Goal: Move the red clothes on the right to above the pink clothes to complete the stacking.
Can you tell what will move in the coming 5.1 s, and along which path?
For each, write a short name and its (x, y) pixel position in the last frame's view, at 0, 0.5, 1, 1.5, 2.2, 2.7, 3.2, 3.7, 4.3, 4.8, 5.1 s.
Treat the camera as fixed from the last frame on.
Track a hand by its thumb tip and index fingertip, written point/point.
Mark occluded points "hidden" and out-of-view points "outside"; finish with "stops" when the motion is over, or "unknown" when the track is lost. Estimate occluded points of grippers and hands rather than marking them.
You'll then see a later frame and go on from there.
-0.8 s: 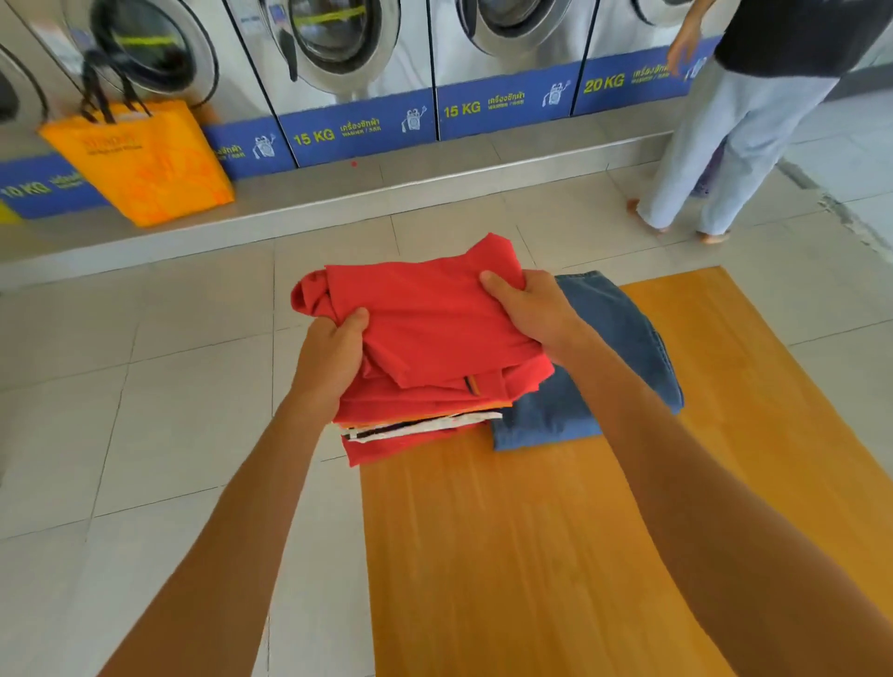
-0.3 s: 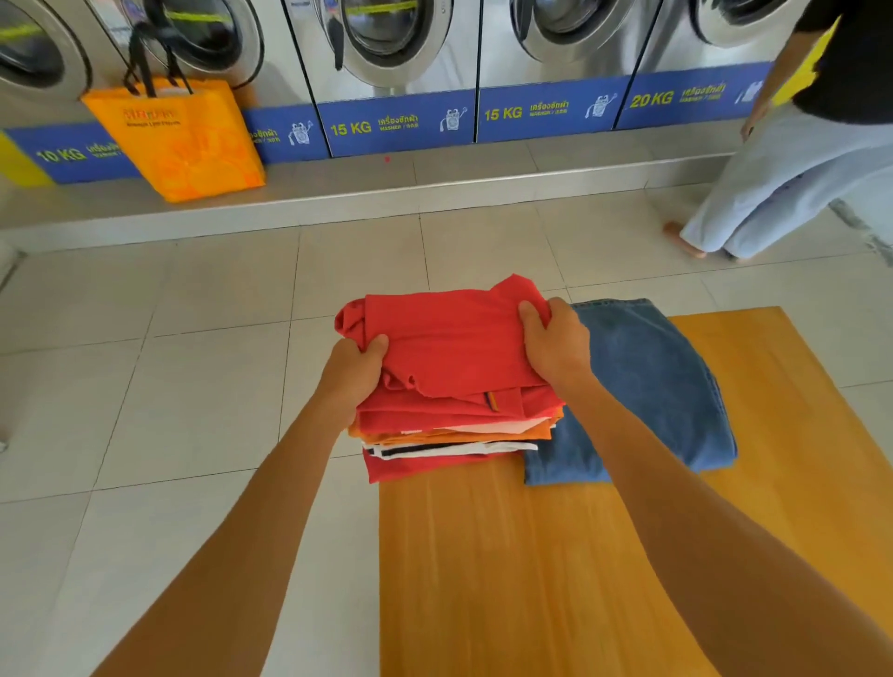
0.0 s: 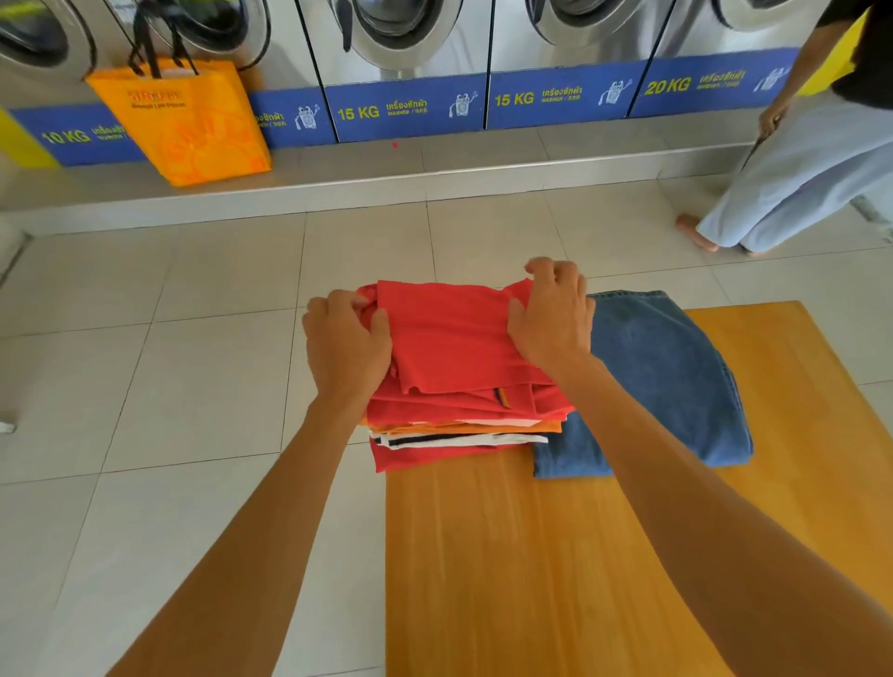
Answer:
folded red garment: (452, 339) (462, 348) (462, 349) (464, 353) (469, 354) (464, 354) (464, 349) (467, 353) (464, 361) (459, 362) (458, 363)
left hand: (382, 305)/(358, 299) (374, 329)/(386, 329) (400, 362)/(392, 370) (421, 306)/(405, 317) (382, 300)/(354, 298) (411, 340)/(417, 307) (450, 341)/(435, 303) (435, 339)/(417, 300) (439, 344)/(418, 303) (434, 350)/(413, 309) (426, 350)/(407, 312)
right hand: (520, 301)/(532, 270) (402, 340)/(416, 296) (437, 323)/(438, 293) (440, 329)/(446, 298) (441, 343)/(464, 308) (471, 359)/(487, 328) (569, 365)/(575, 388) (560, 392)/(543, 415) (579, 424)/(584, 434) (499, 328)/(520, 303) (465, 335)/(476, 303)

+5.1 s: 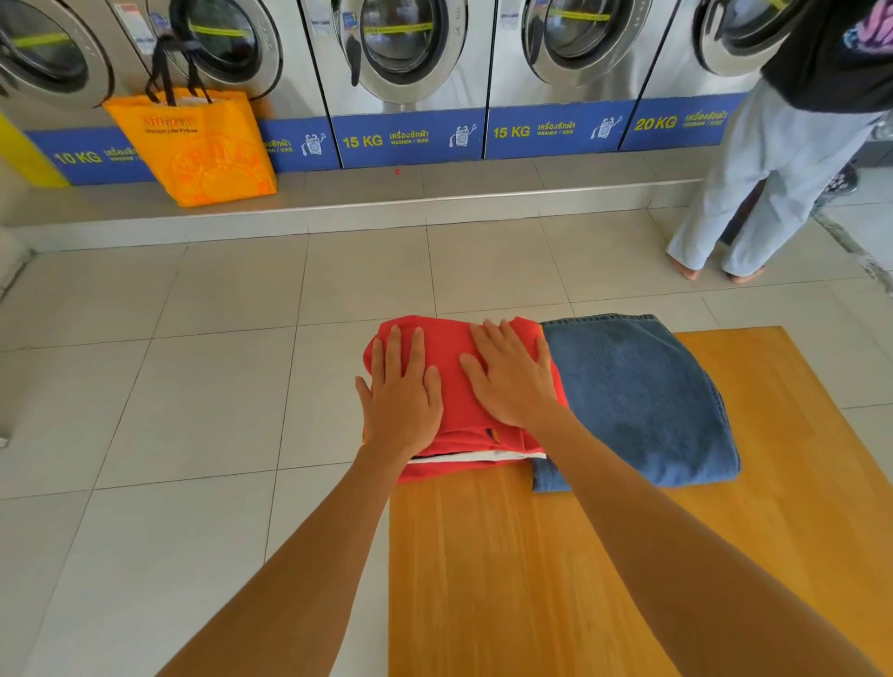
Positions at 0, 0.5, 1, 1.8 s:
right hand: (468, 353)/(478, 323) (533, 347)/(540, 354) (487, 351)/(514, 323) (488, 354)/(517, 326)

